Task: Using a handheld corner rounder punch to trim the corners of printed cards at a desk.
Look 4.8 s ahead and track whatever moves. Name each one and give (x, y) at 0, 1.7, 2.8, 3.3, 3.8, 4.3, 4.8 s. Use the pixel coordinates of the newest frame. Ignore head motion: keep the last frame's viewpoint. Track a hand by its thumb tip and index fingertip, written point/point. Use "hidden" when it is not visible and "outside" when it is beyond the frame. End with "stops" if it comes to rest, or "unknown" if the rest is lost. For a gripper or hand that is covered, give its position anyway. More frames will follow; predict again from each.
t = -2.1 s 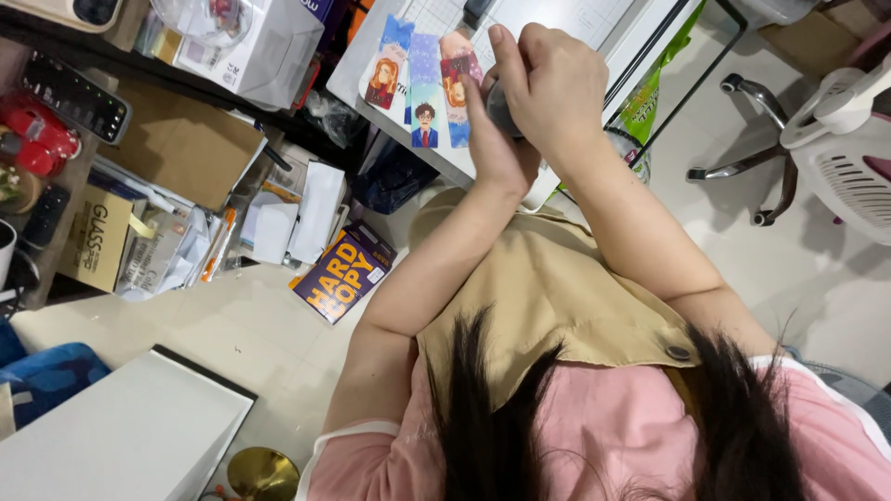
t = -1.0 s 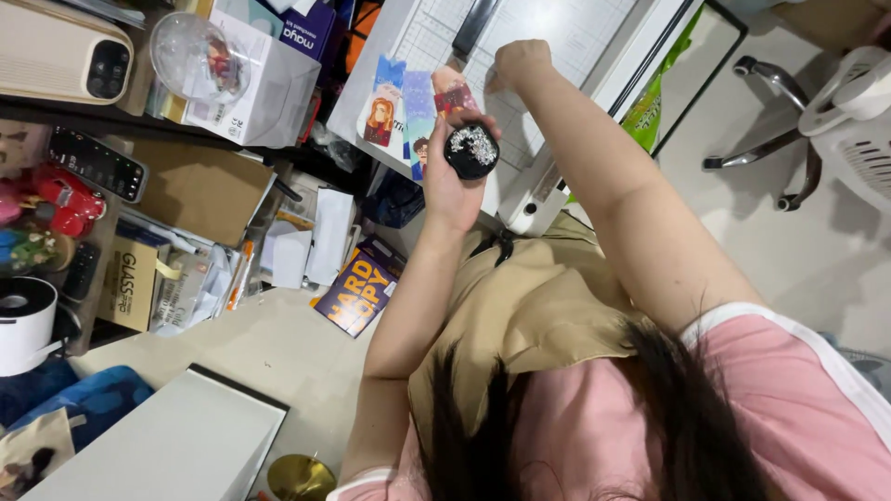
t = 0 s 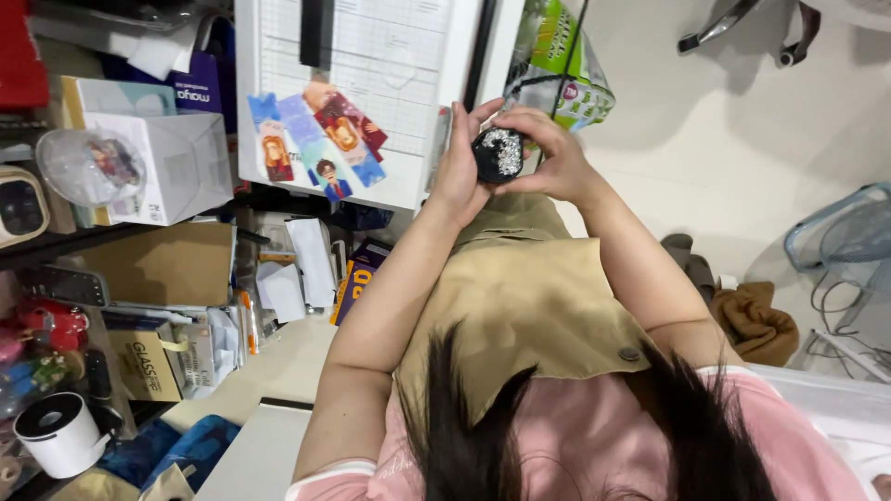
black corner rounder punch: (497, 154) hidden hidden hidden (549, 10) (572, 27) (556, 12)
green plastic bag: (561, 70) (550, 93) (559, 102) (555, 102) (570, 95) (579, 101) (561, 104)
left hand: (451, 104)/(501, 97) (548, 149)/(554, 122) (552, 149)/(549, 125) (549, 152)/(551, 125) (550, 146)/(548, 125) (546, 146)/(538, 124) (550, 140)/(556, 121)
right hand: (492, 199)/(495, 122) (548, 7)/(558, 24) unknown

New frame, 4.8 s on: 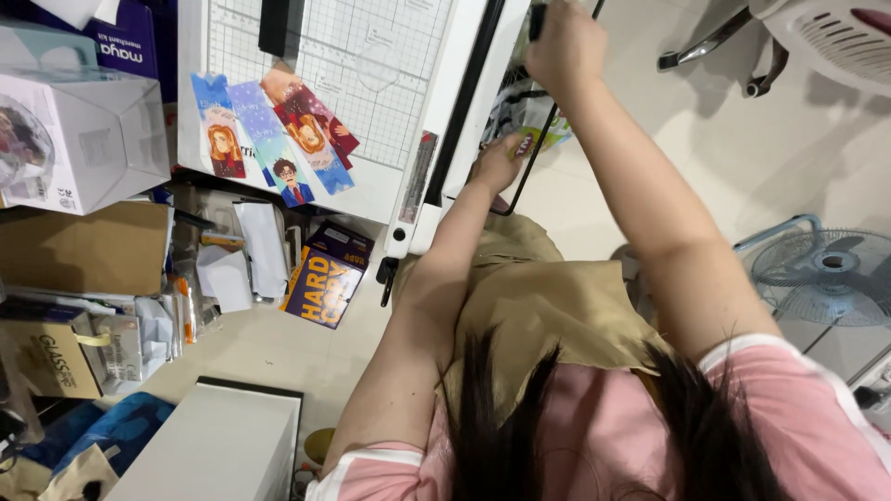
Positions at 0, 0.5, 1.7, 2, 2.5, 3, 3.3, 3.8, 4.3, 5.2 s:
black corner rounder punch: (537, 22) hidden (510, 83) (507, 83) (508, 83) (519, 74) (533, 98) (420, 252) (307, 331) (267, 266)
green plastic bag: (532, 117) (525, 114) (539, 118) (533, 116) (533, 120) (538, 119) (513, 147) stops
left hand: (517, 156)/(525, 135) (521, 161)/(535, 135) (499, 114)/(496, 101) (500, 125)/(499, 99) (505, 120)/(502, 101) (518, 133)/(505, 104) (521, 147)/(512, 114) (391, 210)/(453, 204) (267, 322)/(338, 292) (291, 263)/(294, 244)
right hand: (547, 40)/(549, 39) (519, 84)/(542, 68) (534, 73)/(534, 80) (528, 74)/(534, 78) (531, 71)/(533, 80) (546, 51)/(544, 49) (562, 79)/(540, 72) (408, 239)/(391, 231) (382, 137)/(359, 84) (325, 243)/(320, 224)

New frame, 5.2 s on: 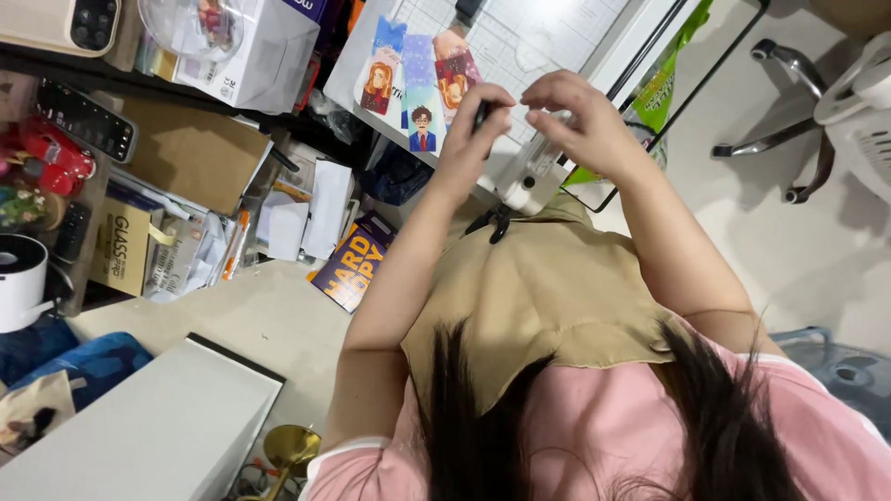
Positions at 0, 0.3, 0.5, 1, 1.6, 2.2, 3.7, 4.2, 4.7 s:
black corner rounder punch: (482, 118) (538, 83) (600, 96) (644, 126) (658, 114) (668, 105) (572, 144) (617, 96) (597, 119)
left hand: (510, 116)/(509, 107) (565, 92)/(555, 82) (624, 104)/(617, 93) (650, 111)/(672, 115) (677, 136)/(704, 130) (687, 94)/(701, 68) (565, 103)/(614, 98) (621, 122)/(626, 99) (584, 69)/(635, 84)
right hand: (531, 116)/(524, 104) (594, 98)/(587, 95) (628, 95)/(619, 94) (675, 107)/(664, 110) (829, 80)/(818, 82) (771, 144)/(877, 94) (686, 109)/(665, 87) (715, 115)/(694, 98) (635, 150)/(646, 121)

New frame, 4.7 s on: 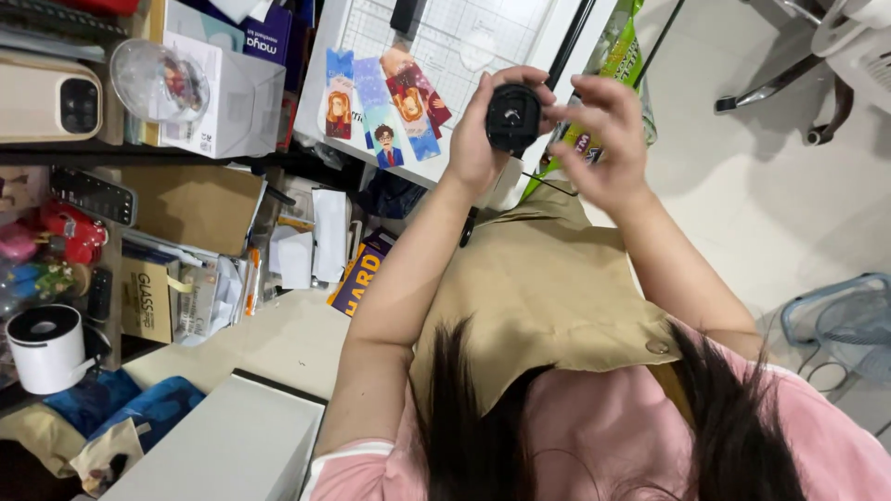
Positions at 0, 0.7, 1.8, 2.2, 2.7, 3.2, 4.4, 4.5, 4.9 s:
black corner rounder punch: (512, 118) (513, 134) (362, 176) (386, 179) (390, 194) (414, 202) (426, 217) stops
translucent plastic punch cover: (477, 50) (477, 50) (394, 149) (410, 176) (409, 191) (418, 224) (443, 218) (444, 215) (446, 210)
left hand: (486, 75)/(541, 77) (537, 158)/(526, 93) (384, 208)/(354, 141) (409, 218)/(375, 141) (416, 240)/(380, 158) (391, 181)/(436, 168) (387, 172)/(446, 181) (388, 173)/(445, 181) (392, 176)/(440, 185)
right hand: (553, 142)/(557, 112) (529, 170)/(524, 104) (411, 176)/(391, 120) (431, 208)/(409, 141) (430, 223)/(410, 154) (440, 231)/(410, 196) (462, 243)/(438, 186) (463, 241)/(443, 181) (462, 238)/(442, 177)

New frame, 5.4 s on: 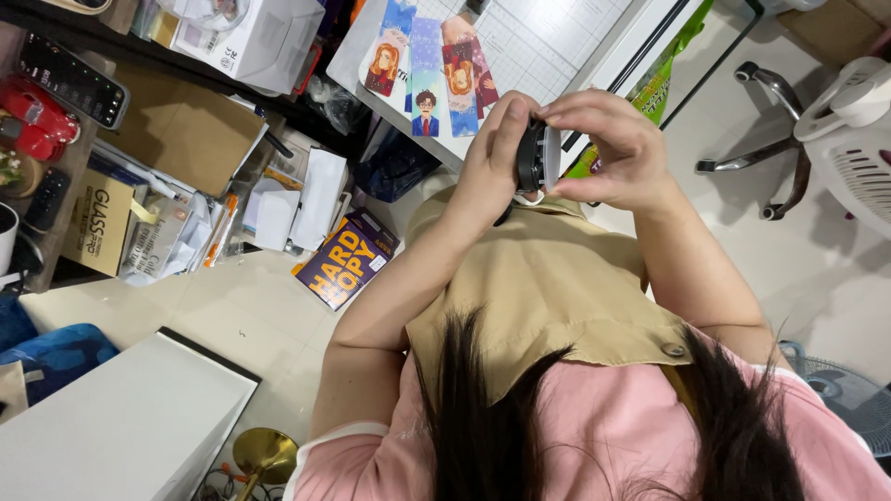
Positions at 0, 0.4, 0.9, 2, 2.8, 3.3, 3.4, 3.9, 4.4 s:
black corner rounder punch: (532, 156) (533, 156) (536, 160) (536, 158) (535, 155) (517, 135) (512, 137) (528, 119) (551, 124)
translucent plastic punch cover: (551, 156) (550, 159) (553, 164) (551, 161) (537, 168) (516, 156) (510, 156) (527, 134) (554, 139)
left hand: (520, 101)/(543, 126) (521, 111)/(541, 130) (527, 108)/(551, 130) (527, 100)/(551, 133) (552, 193)/(542, 121) (489, 161)/(511, 125) (469, 163)/(509, 125) (511, 138)/(518, 123) (558, 149)/(550, 132)
right hand: (549, 193)/(552, 125) (548, 195)/(552, 128) (551, 195)/(560, 137) (550, 191)/(557, 133) (560, 166)/(562, 144) (544, 168)/(565, 140) (531, 174)/(554, 158) (556, 132)/(564, 130) (570, 134)/(581, 123)

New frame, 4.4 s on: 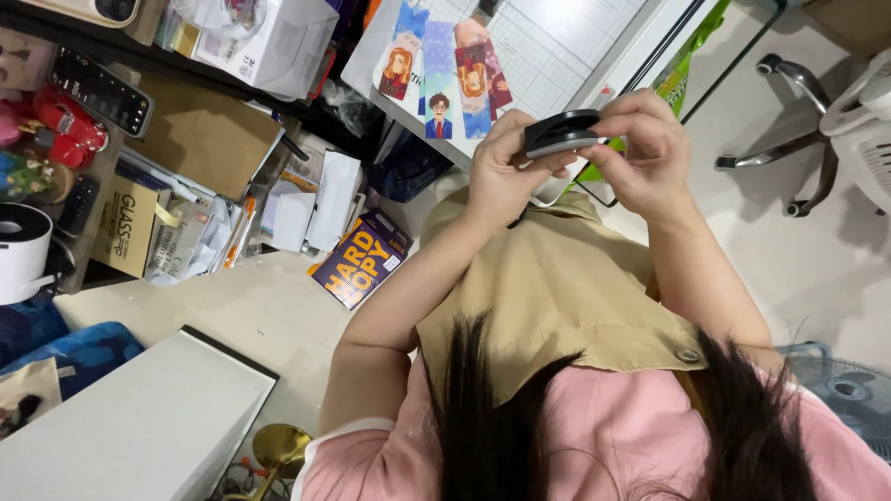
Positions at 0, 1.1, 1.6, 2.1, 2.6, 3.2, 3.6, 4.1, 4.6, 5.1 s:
black corner rounder punch: (562, 132) (531, 103) (556, 88) (572, 77) (581, 87) (608, 75) (591, 77) (604, 72) (612, 86) (624, 90)
blue bookmark card with red-haired girl: (473, 90) (473, 90) (473, 90) (473, 90) (485, 87) (495, 72) (524, 106) (536, 127) (548, 136) (556, 144)
left hand: (570, 157)/(562, 140) (436, 100)/(428, 94) (454, 110)/(429, 86) (459, 100)/(429, 64) (490, 111)/(492, 26) (451, 96)/(434, 96) (509, 149)/(494, 113) (508, 164)/(502, 119) (513, 169)/(515, 129) (521, 176)/(519, 138)
right hand: (582, 141)/(593, 130) (539, 105)/(543, 81) (567, 93)/(568, 80) (582, 79)/(582, 69) (591, 89)/(590, 78) (618, 82)/(620, 61) (596, 86)/(590, 56) (624, 68)/(605, 38) (632, 78)/(606, 47) (651, 82)/(617, 52)

